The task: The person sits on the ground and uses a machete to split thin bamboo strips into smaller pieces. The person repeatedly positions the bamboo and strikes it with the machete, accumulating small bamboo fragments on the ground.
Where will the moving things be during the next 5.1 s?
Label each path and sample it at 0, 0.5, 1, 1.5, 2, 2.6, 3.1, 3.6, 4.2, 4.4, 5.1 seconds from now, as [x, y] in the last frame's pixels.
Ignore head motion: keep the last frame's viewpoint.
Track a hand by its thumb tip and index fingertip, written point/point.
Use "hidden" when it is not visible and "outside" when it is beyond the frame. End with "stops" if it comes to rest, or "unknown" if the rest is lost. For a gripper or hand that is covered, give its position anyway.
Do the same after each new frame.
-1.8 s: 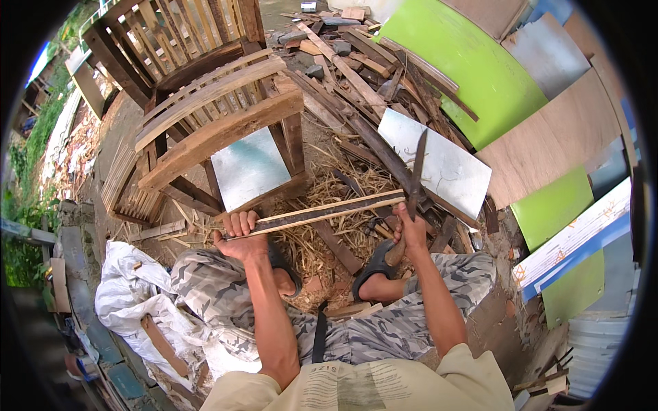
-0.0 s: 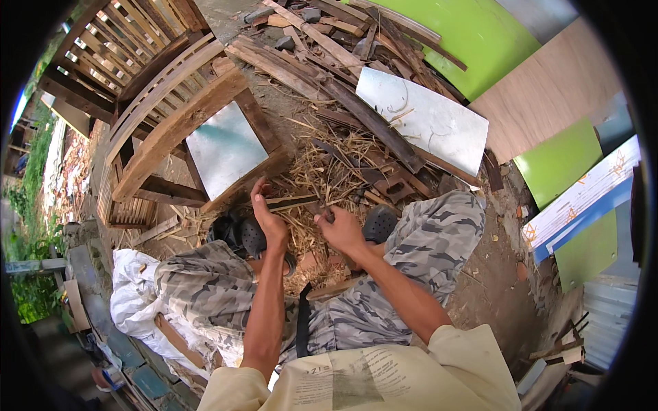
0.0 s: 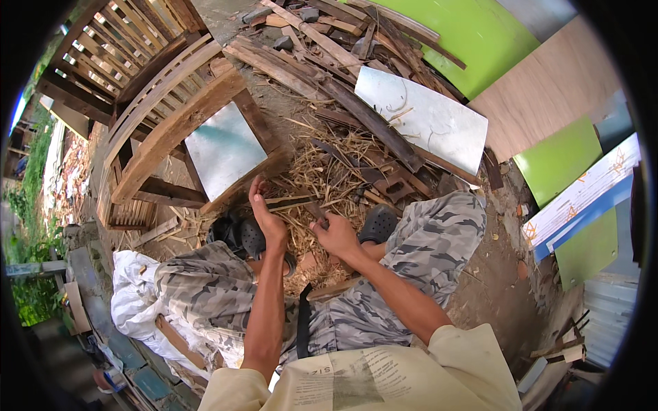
machete: [314, 211] [271, 207] [312, 204] [267, 207] [269, 209] [259, 215] [293, 225] [299, 220] [312, 217] [301, 221] [306, 224]
left hand: [255, 195]/[260, 181] [255, 196]/[252, 191] [244, 195]/[261, 201] [250, 203]/[251, 189] [242, 198]/[226, 190] [239, 199]/[223, 193] [237, 198]/[222, 192] unknown
right hand: [313, 222]/[323, 224] [301, 241]/[308, 240] [316, 225]/[326, 229] [296, 250]/[300, 248] [297, 247]/[302, 247] [301, 250]/[306, 249] [310, 248]/[315, 247] [309, 245]/[316, 246] [317, 239]/[322, 238] [315, 240]/[320, 236] [316, 239]/[325, 242]

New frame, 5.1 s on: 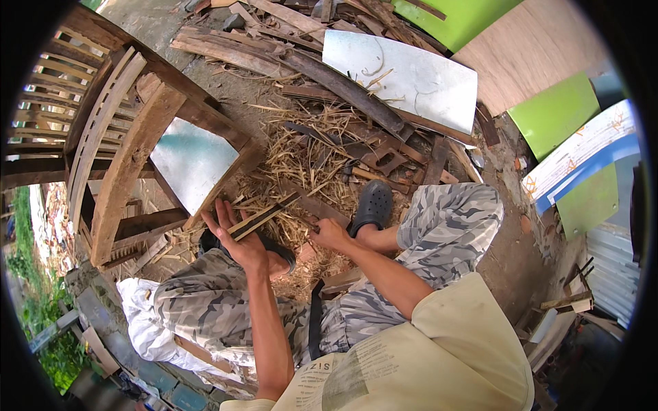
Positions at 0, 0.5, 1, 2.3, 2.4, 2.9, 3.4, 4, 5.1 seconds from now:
machete: [299, 219] [309, 215] [318, 210] [323, 214] [322, 216] [340, 171] [321, 169] [322, 181] [315, 188]
pale wooden slat with dark stripe: [262, 217] [262, 219] [256, 218] [253, 218] [252, 224] [121, 251] [111, 161] [111, 153] [98, 121]
left hand: [215, 229]/[204, 211] [214, 233]/[205, 213] [210, 233]/[201, 214] [223, 213]/[235, 217] [227, 215]/[232, 222] [130, 297]/[121, 283] [88, 243]/[78, 235] [105, 182]/[100, 163] [94, 127]/[88, 118]
right hand: [312, 233]/[322, 233] [316, 232]/[324, 232] [321, 234]/[329, 233] [345, 225]/[354, 228] [347, 222]/[359, 225] [355, 206]/[370, 204] [344, 206]/[357, 195] [333, 210]/[348, 195] [325, 214]/[342, 206]

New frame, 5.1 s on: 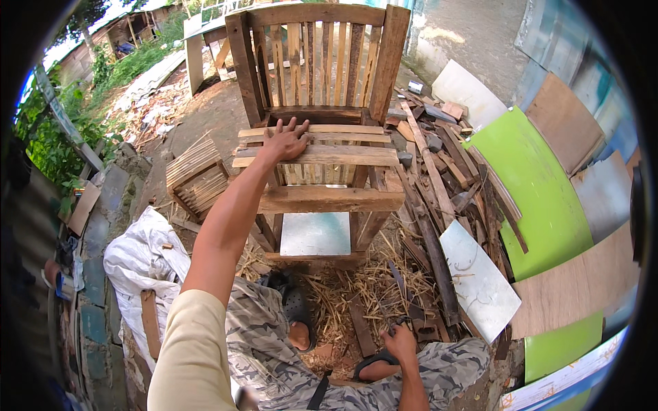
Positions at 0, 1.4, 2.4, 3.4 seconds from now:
machete: [387, 313] [420, 300] [410, 309] [407, 317]
weathered brown wooden slat: [316, 158] [368, 232] [363, 341] [352, 340]
left hand: [310, 137]/[306, 122] [376, 230]/[369, 234] [348, 358]/[344, 344] [349, 343]/[350, 341]
right hand: [381, 332]/[391, 335] [405, 320]/[406, 326] [387, 331]/[387, 333] [394, 328]/[394, 335]

